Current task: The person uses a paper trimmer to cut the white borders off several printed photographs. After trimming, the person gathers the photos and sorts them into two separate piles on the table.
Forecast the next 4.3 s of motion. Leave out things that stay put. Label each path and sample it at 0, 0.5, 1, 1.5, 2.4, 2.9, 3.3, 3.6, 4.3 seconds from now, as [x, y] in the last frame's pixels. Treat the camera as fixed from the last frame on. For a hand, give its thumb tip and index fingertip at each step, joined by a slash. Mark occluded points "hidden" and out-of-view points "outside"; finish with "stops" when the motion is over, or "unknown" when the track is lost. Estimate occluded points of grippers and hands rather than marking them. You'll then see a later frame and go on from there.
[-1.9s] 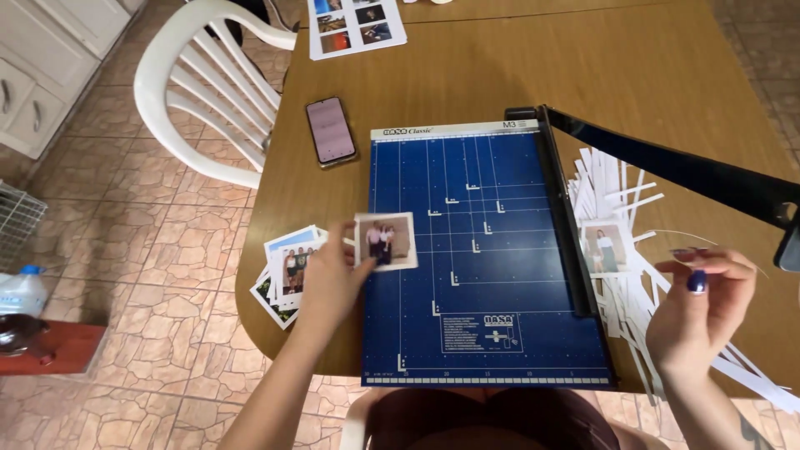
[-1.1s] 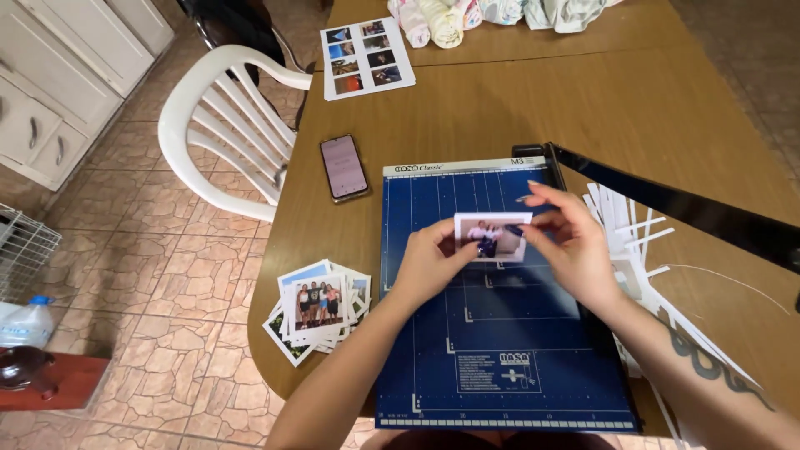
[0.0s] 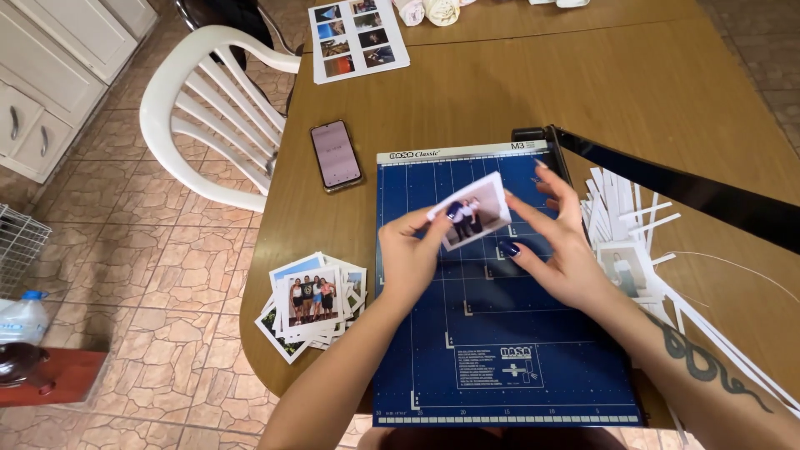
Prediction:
photo of three standing people: [471, 211] [453, 189] [460, 191] [375, 207] [326, 291] stops
photo of couple close together with child: hidden hidden hidden hidden hidden hidden [492, 258] [497, 214] [482, 215]
photo of child between two adults: [624, 270] [624, 270] [624, 270] [624, 270] [669, 216] [622, 277] [542, 257] [551, 258] [518, 285]
left hand: [448, 218]/[450, 208] [435, 197]/[439, 202] [438, 200]/[442, 204] [351, 204]/[351, 201] [357, 232]/[326, 227] [526, 305]/[545, 254] [482, 256]/[491, 262] [458, 233]/[464, 220] [456, 228]/[464, 233]
right hand: [507, 245]/[506, 197] [497, 266]/[483, 206] [482, 305]/[453, 258] [591, 268]/[563, 243] [745, 233]/[746, 241] [692, 278]/[657, 284] [564, 267]/[553, 241] [573, 266]/[562, 245] [540, 289]/[532, 241]

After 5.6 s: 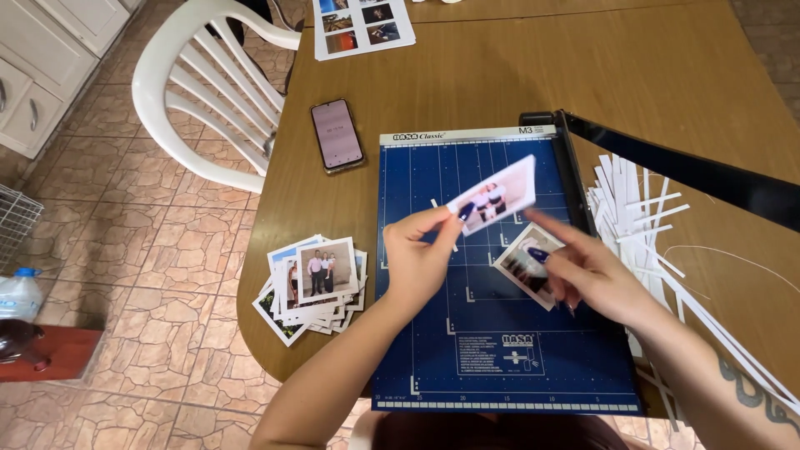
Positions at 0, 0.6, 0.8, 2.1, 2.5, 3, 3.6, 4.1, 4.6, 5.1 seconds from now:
photo of couple close together with child: [492, 196] [507, 205] [435, 176] [340, 251] stops
photo of child between two adults: [535, 264] [538, 263] [538, 263] [498, 424] [528, 247] [514, 190] [491, 172] [480, 148] [447, 130] [326, 260]
single white paper strip: [439, 211] [439, 211] [439, 211] [439, 211] [439, 211] [439, 211] [439, 211] [439, 211] [439, 211] [450, 258]
left hand: [461, 218]/[464, 208] [473, 225]/[478, 214] [398, 190]/[401, 180] [419, 390]/[412, 330] [491, 247]/[495, 225] [479, 196]/[486, 188] [460, 182]/[459, 174] [459, 172]/[457, 169] [422, 154]/[417, 148] [308, 272]/[297, 267]
right hand: [550, 260]/[531, 215] [513, 341]/[463, 305] [538, 338]/[499, 315] outside/[500, 442] [544, 266]/[535, 275] [520, 226]/[504, 180] [533, 201]/[534, 145] [513, 228]/[496, 172] [500, 263]/[467, 222] [477, 300]/[446, 241]

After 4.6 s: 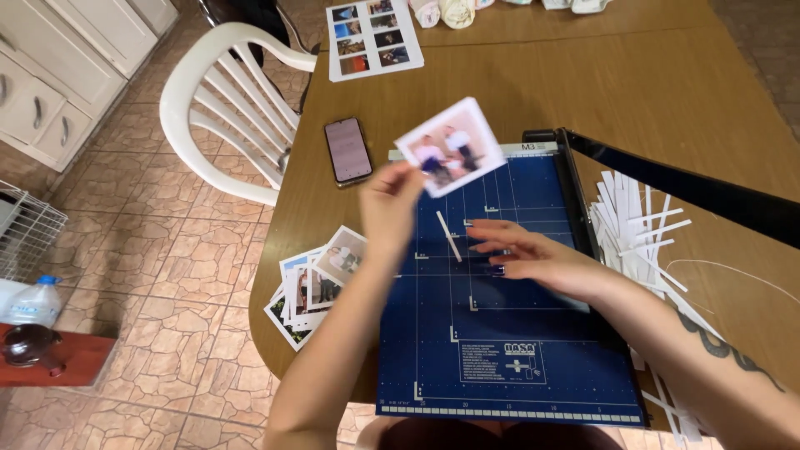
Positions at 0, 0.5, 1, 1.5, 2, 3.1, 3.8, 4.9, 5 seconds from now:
blue paper trimmer: [500, 275] [500, 275] [500, 275] [500, 275] [500, 275] [551, 183] [569, 129] stops
photo of child between two adults: [450, 146] [334, 269] stops
pile of white paper strips: [645, 265] [645, 265] [645, 265] [645, 265] [688, 263] [731, 250] stops
single white paper strip: [449, 236] [444, 258] [483, 393] hidden hidden hidden hidden hidden hidden
left hand: [426, 168]/[422, 163] [317, 281]/[306, 276] [352, 298]/[340, 283] [436, 432]/[414, 340] [434, 424]/[428, 349] [509, 295]/[500, 231] [521, 226]/[517, 170] [390, 263]/[364, 234] [311, 284]/[286, 272]
right hand: [499, 273]/[469, 233] [478, 309]/[448, 252] [527, 442]/[501, 400] [688, 359]/[680, 343] [660, 318]/[649, 272] [648, 262]/[674, 209] [506, 287]/[507, 227] [614, 264]/[610, 240] [536, 293]/[516, 257]

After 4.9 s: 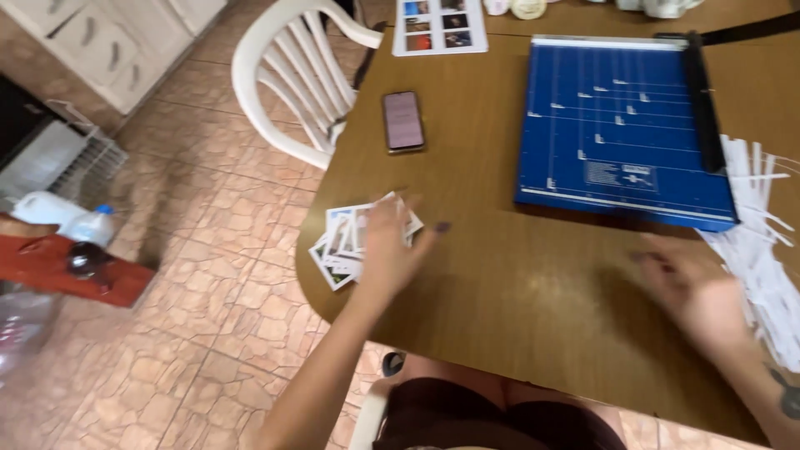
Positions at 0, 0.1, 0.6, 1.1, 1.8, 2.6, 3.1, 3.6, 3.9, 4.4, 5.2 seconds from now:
photo of child between two adults: [375, 228] [375, 228] [362, 242] [297, 278] [497, 195] hidden hidden hidden hidden hidden hidden
stack of trimmed photos: [359, 241] [359, 241] [350, 260] [288, 287] [496, 189] [566, 214] [576, 219] [572, 221] [582, 220] [572, 220] [566, 215]
left hand: [439, 227]/[419, 198] [363, 235]/[341, 222] [309, 271]/[294, 270] [295, 288]/[253, 281] [474, 207]/[452, 173] [535, 231]/[542, 180] [542, 226]/[575, 187] [555, 248]/[543, 182] [591, 236]/[597, 197] [552, 237]/[574, 197] [548, 236]/[569, 195]
right hand: [649, 269]/[649, 245] [569, 281]/[556, 245] [382, 283]/[370, 238] [328, 310]/[305, 271] [512, 210]/[527, 178] [568, 241]/[576, 217] [563, 242]/[573, 215] [554, 243]/[567, 213] [559, 244]/[569, 216] [557, 244]/[566, 219] [562, 240]/[573, 196]

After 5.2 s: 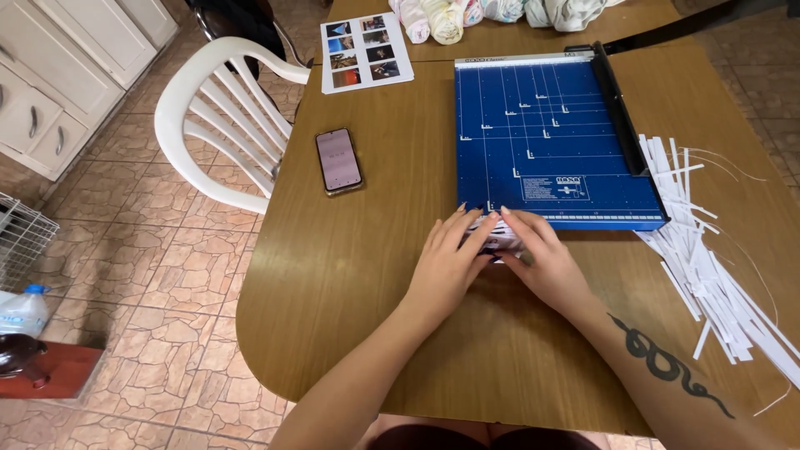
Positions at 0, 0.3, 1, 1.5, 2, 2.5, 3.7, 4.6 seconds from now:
photo of child between two adults: hidden [488, 246] [495, 248] [495, 254] [496, 252] [496, 252] [501, 248] [654, 175]
stack of trimmed photos: [495, 236] [488, 237] [495, 243] [492, 249] [494, 247] [493, 249] [502, 247] [657, 175]
left hand: [487, 256]/[495, 214] [473, 250]/[457, 213] [477, 265]/[472, 215] [476, 267]/[472, 216] [478, 266]/[482, 219] [473, 268]/[479, 224] [472, 264]/[470, 205] [470, 240]/[450, 199]
right hand: [502, 257]/[501, 213] [505, 255]/[508, 221] [497, 260]/[516, 222] [497, 266]/[501, 235] [518, 239]/[498, 223] [519, 235]/[494, 242] [494, 263]/[490, 243] [645, 182]/[657, 169]

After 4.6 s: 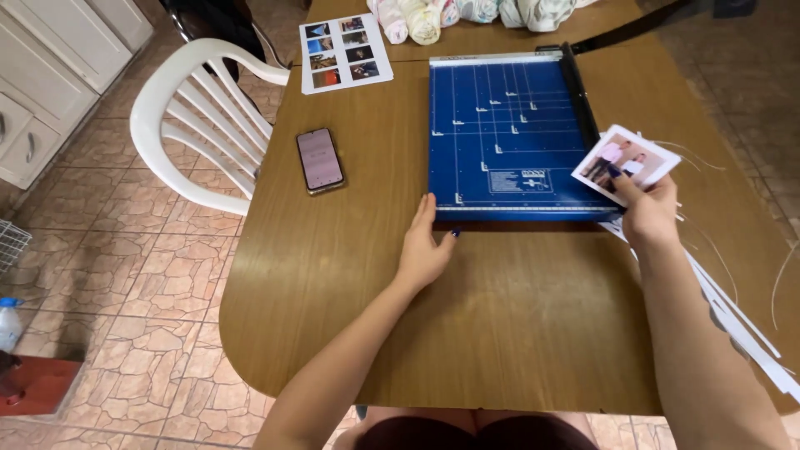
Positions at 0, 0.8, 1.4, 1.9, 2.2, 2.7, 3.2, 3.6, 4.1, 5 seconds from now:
blue paper trimmer: [514, 132] [512, 128] [512, 128] [512, 128] [512, 128] [512, 128] [512, 128] [513, 112] [518, 86] [518, 88]
photo of couple close together with child: hidden hidden hidden [530, 227] [545, 220] [539, 223] [545, 211] [535, 188] [545, 152] [514, 208]
photo of child between two adults: [624, 166] [539, 196] [496, 230] [454, 191] [447, 233] [446, 251] stops
stack of trimmed photos: [625, 166] [539, 196] [513, 237] [531, 228] [545, 220] [540, 223] [545, 211] [536, 188] [546, 152] [522, 208]
left hand: [451, 233]/[431, 194] [493, 232]/[476, 204] [473, 236]/[473, 236] [435, 195]/[439, 217] [427, 235]/[423, 231] [430, 251]/[417, 256] [437, 219]/[434, 182] [437, 189]/[436, 164] [452, 184]/[439, 145] [490, 232]/[473, 220]
right hand: [615, 173]/[625, 160] [530, 210]/[536, 192] [517, 247]/[516, 225] [536, 240]/[537, 217] [551, 233]/[552, 210] [546, 234]/[547, 210] [547, 222]/[550, 201] [537, 197]/[542, 177] [545, 159]/[552, 144] [516, 220]/[521, 198]

